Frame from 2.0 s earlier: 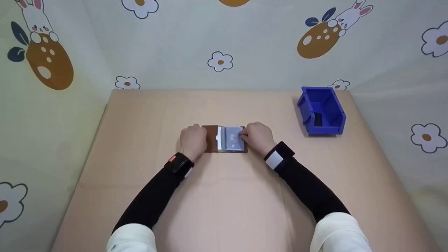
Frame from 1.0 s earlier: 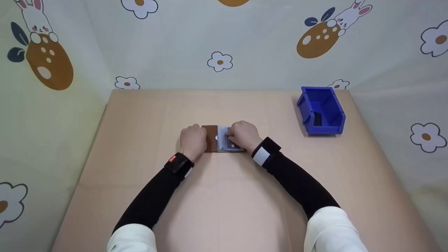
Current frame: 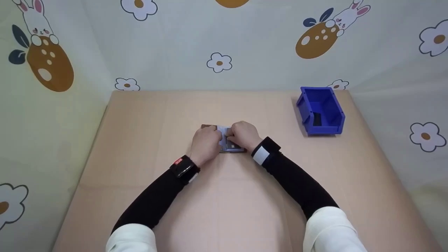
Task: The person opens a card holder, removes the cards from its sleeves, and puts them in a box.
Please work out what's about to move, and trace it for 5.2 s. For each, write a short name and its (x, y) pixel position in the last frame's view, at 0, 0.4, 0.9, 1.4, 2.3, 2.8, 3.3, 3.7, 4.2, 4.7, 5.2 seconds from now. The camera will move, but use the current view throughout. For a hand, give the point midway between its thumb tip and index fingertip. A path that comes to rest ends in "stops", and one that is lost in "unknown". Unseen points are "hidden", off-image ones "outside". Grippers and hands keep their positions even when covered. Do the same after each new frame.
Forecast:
left hand: (215, 145) (217, 146) (218, 145) (213, 143) (199, 146) stops
right hand: (226, 141) (227, 141) (225, 139) (226, 137) (227, 139) (227, 139) (227, 139) (231, 136) (237, 137) stops

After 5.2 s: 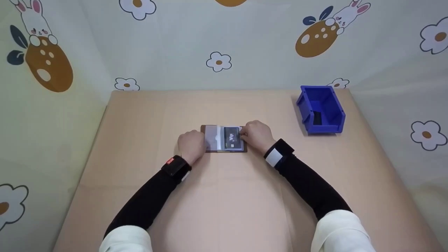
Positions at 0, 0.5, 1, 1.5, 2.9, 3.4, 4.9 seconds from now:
black VIP card: (232, 138) (232, 138) (232, 138) (232, 137) (225, 137) (220, 137) (217, 126)
left hand: (198, 146) (207, 139) (217, 140) (219, 143) (213, 144) (208, 142) (203, 134)

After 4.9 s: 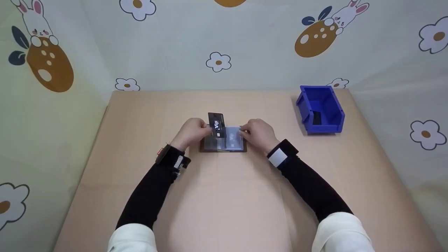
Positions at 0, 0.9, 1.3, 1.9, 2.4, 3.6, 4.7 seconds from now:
black VIP card: (217, 125) (227, 127) (227, 126) (250, 113) (299, 99) (317, 117) (318, 116)
left hand: (202, 133) (214, 135) (214, 135) (204, 138) (201, 144) stops
right hand: (237, 134) (233, 134) (233, 134) (256, 120) (305, 105) (325, 108) (259, 122)

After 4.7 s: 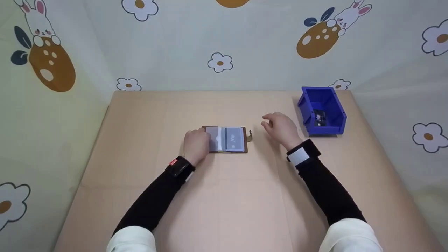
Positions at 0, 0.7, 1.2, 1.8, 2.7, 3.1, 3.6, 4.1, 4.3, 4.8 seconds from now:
left hand: (202, 144) (203, 143) (203, 144) (203, 144) (203, 143) (204, 143) (216, 146) stops
right hand: (260, 123) (241, 134) (237, 137) (237, 138) (228, 139) stops

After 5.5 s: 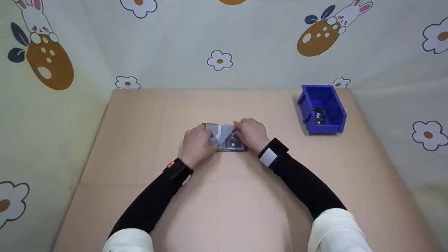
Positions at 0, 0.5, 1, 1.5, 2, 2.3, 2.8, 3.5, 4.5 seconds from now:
left hand: (210, 145) (208, 143) (200, 140) (200, 141) (201, 142) (201, 142) (200, 142) (201, 142) (210, 138)

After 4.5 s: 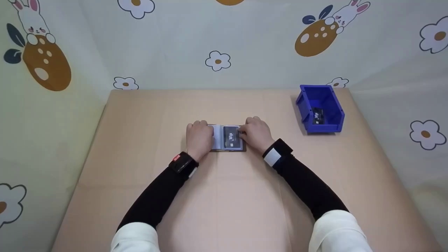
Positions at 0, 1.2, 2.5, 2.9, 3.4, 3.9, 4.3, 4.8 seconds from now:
black VIP card: (232, 137) (232, 137) (230, 137) (228, 137) (222, 136) (220, 128) (225, 121) (225, 119)
left hand: (208, 138) (217, 141) (220, 142) (217, 142) (209, 140) (207, 135) (210, 129) (210, 128)
right hand: (236, 135) (236, 136) (237, 137) (237, 137) (237, 137) (237, 137) (237, 136) (243, 125)

